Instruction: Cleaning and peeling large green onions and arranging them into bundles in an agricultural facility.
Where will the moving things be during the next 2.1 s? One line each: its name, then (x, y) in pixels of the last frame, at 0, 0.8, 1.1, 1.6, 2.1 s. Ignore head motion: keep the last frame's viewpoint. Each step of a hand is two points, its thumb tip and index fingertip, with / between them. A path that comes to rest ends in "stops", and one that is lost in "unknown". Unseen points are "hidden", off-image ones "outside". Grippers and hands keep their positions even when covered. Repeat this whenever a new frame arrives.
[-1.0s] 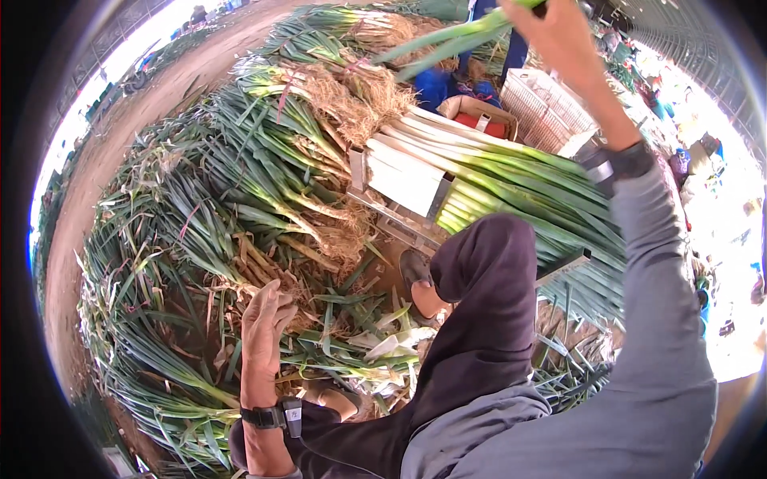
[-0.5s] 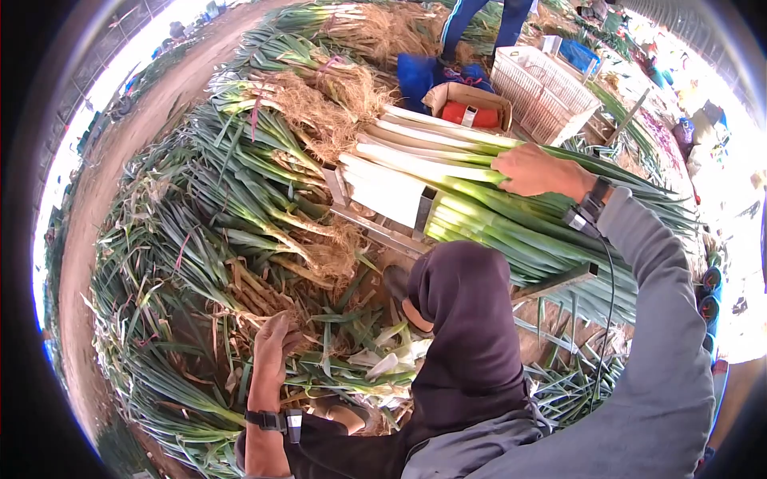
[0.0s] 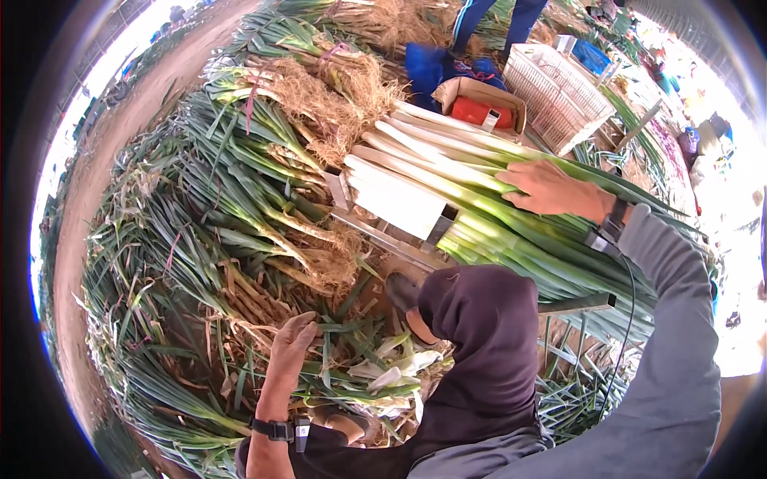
left hand: (311, 326)/(314, 316) (322, 341)/(324, 329) (250, 341)/(258, 323) (166, 413)/(166, 398) (173, 427)/(172, 412)
right hand: (511, 199)/(503, 181) (510, 175)/(500, 163) (500, 155)/(487, 137) (261, 329)/(267, 325) (260, 352)/(267, 346)

